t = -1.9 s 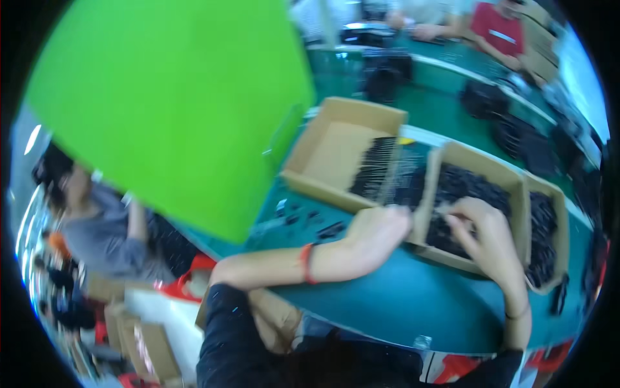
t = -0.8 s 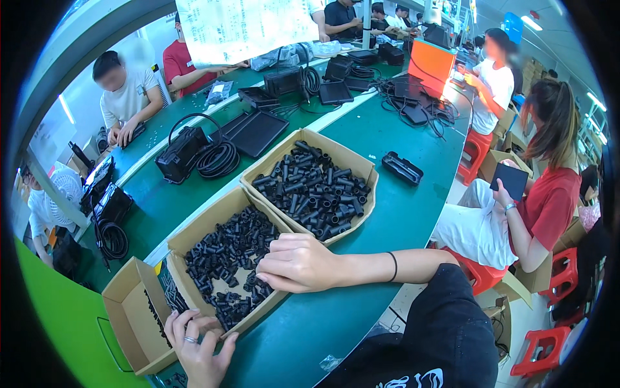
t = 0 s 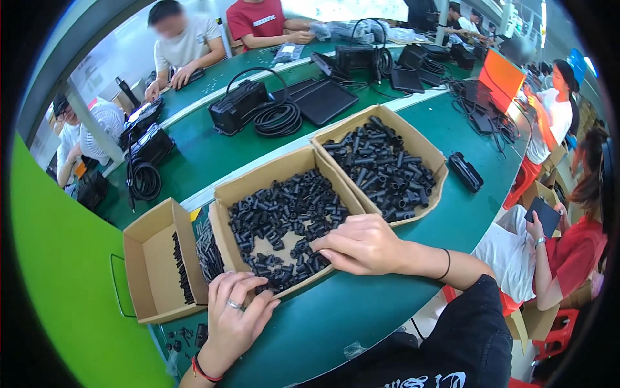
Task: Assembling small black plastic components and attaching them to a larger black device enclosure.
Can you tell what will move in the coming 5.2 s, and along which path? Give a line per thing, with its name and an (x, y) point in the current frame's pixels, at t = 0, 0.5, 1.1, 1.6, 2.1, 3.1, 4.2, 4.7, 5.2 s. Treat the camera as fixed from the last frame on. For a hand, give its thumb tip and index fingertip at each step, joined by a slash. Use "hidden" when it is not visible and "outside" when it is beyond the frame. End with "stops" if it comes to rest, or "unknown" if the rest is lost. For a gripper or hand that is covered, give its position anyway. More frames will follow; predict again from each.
black enclosure cover with green logo: (328, 66) (328, 66) (316, 66) (329, 55) (424, 158) (326, 321) stops
black cross-shaped hinge joint: hidden hidden (212, 348) (212, 348) (212, 348) (314, 346) (304, 333) (307, 330) (314, 339)
left hand: (273, 305)/(269, 295) (276, 303)/(271, 294) (282, 305)/(275, 297) (286, 303)/(279, 281) (216, 363)/(202, 355) (307, 364)/(293, 358) (295, 357)/(282, 346) (298, 351)/(285, 341) (305, 361)/(291, 332)
right hand: (324, 252)/(322, 246) (379, 164)/(382, 156) (318, 87)/(322, 77) (331, 55)/(338, 53) (473, 126)/(450, 116) (329, 358)/(308, 350) (310, 337)/(300, 325) (314, 330)/(310, 323) (319, 337)/(305, 329)

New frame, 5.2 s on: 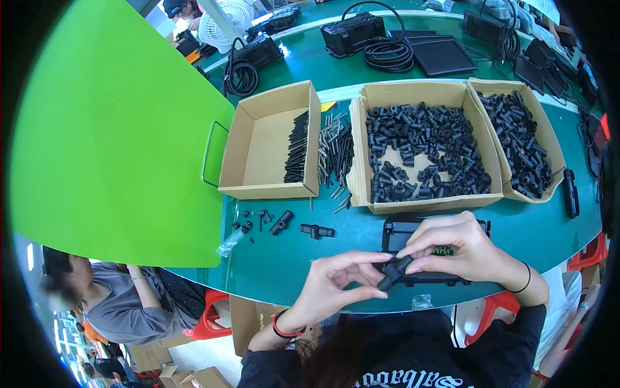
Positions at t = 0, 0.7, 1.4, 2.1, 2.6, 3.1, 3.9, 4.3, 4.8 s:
black cross-shaped hinge joint: (394, 272) (395, 306) (365, 250) (367, 252) (367, 249) (359, 251) (360, 253) (359, 254) (354, 255)
left hand: (377, 290)/(384, 252) (385, 326)/(403, 283) (377, 271)/(379, 225) (379, 272)/(379, 229) (383, 273)/(383, 227) (373, 262)/(375, 227) (378, 264)/(381, 232) (377, 262)/(381, 228) (376, 263)/(375, 236)
right hand: (412, 267)/(404, 253) (412, 295)/(414, 255) (430, 211)/(421, 218) (413, 232)/(417, 236) (412, 231)/(417, 234) (413, 234)/(416, 234) stops

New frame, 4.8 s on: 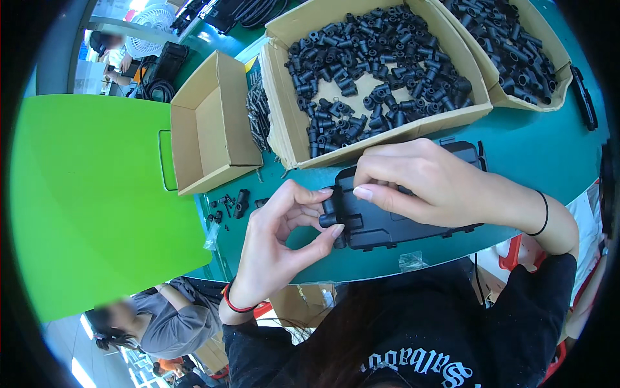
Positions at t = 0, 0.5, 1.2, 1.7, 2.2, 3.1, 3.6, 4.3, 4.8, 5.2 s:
black enclosure cover with green logo: (409, 197) (411, 199) (420, 206) (420, 205) (419, 203) (419, 201) (413, 208) (389, 237) (375, 226) (375, 226)
black cross-shaped hinge joint: (330, 213) (334, 214) (323, 214) (327, 209) (323, 212) (319, 214) (329, 214) (308, 207) (288, 229) (313, 286)
left hand: (337, 229)/(327, 197) (332, 194)/(311, 205) (331, 183)/(310, 206) (336, 186)/(310, 205) (332, 183)/(311, 204) (326, 232)/(318, 236) (343, 232)/(330, 237) (311, 225)/(295, 213) (276, 251)/(265, 230) (312, 303)/(304, 257)
right hand: (363, 196)/(378, 190) (362, 194)/(375, 186) (352, 191)/(362, 182) (354, 190)/(364, 181) (353, 192)/(362, 184) (355, 200)/(361, 190) (351, 181)/(342, 178) (330, 186)/(309, 177) (316, 223)/(299, 207) (328, 282)/(313, 263)

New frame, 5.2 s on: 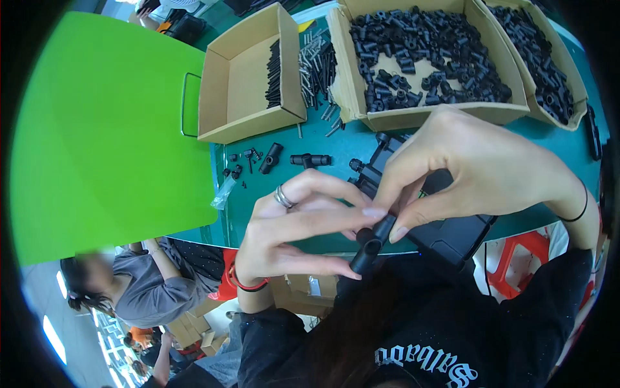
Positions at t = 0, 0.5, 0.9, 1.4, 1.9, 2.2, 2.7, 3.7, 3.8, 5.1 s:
black enclosure cover with green logo: (426, 202) (426, 202) (411, 195) (412, 195) (408, 193) (409, 190) (407, 191) (410, 199) (409, 199) (437, 193)
black cross-shaped hinge joint: (373, 242) (330, 184) (349, 164) (359, 164) (358, 160) (357, 159) (352, 160) (351, 172) (350, 173) (295, 218)
left hand: (358, 267)/(371, 208) (336, 216)/(337, 149) (341, 190)/(354, 136) (345, 196)/(354, 141) (344, 190)/(359, 142) (339, 188)/(356, 139) (337, 189)/(354, 143) (347, 184)/(343, 162) (346, 184)/(342, 164) (289, 215)/(297, 205)
right hand: (398, 234)/(380, 214) (420, 212)/(418, 144) (430, 261)/(414, 206) (433, 252)/(417, 208) (436, 246)/(417, 199) (434, 244)/(414, 197) (436, 245)/(415, 200) (435, 252)/(416, 211) (434, 252)/(416, 211) (463, 261)/(495, 166)

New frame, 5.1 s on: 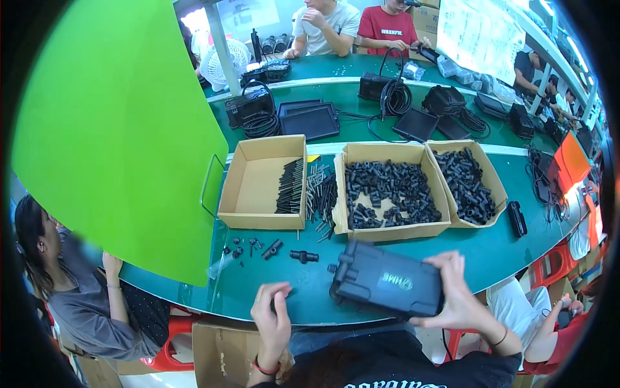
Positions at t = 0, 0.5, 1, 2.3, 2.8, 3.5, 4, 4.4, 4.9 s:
black enclosure cover with green logo: (389, 280) (329, 82) (327, 86) hidden hidden hidden hidden hidden hidden
left hand: (281, 291)/(288, 285) (274, 295)/(275, 290) (268, 296)/(270, 293) (337, 195)/(342, 181) (373, 212)/(376, 201) (393, 185)/(397, 178) (394, 193)/(394, 184) (391, 189)/(387, 183) (390, 193)/(385, 189)
right hand: (412, 318)/(428, 257) (327, 96)/(355, 87) (329, 96)/(342, 79) (462, 169)/(465, 160) (408, 182)/(404, 177) (423, 176)/(414, 181) (419, 187)/(420, 187) (411, 203)/(410, 193) (408, 213)/(406, 203)

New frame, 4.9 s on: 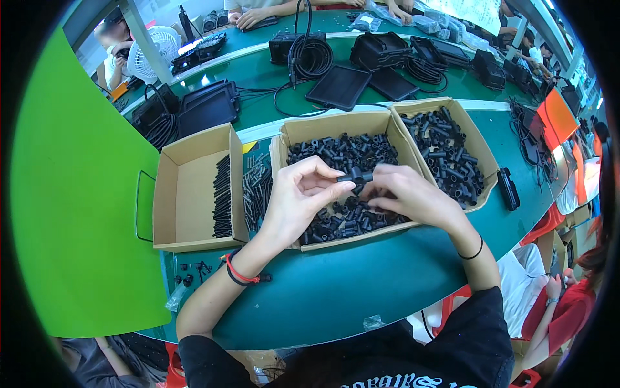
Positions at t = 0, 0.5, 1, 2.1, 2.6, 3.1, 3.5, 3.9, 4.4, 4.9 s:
black T-shaped plastic tube: (357, 178) (359, 172) (362, 178) (363, 179) (385, 187) (389, 193) (388, 229) (321, 323) (292, 320) (278, 321)
small black plastic pivot piece: (350, 178) (351, 173) (355, 179) (357, 182) (378, 193) (383, 200) (384, 236) (321, 328) (295, 325) (281, 327)
black enclosure cover with green logo: (426, 50) (426, 50) (426, 50) (426, 50) (426, 50) (426, 50) (426, 50) (426, 50) (417, 48) (477, 47)
left hand: (347, 186)/(339, 181) (344, 182)/(339, 176) (349, 190)/(344, 182) (352, 195)/(349, 179) (362, 210)/(367, 192) (366, 219)/(370, 195) (374, 267)/(394, 194) (322, 334)/(320, 300) (312, 326)/(278, 298) (296, 331)/(258, 297)
right hand: (375, 203)/(371, 190) (380, 177)/(369, 159) (378, 169)/(378, 184) (379, 185)/(373, 170) (395, 186)/(389, 169) (397, 194)/(389, 176) (394, 224)/(396, 165) (420, 65)/(415, 59) (424, 77)/(421, 63) (489, 72)/(487, 68)

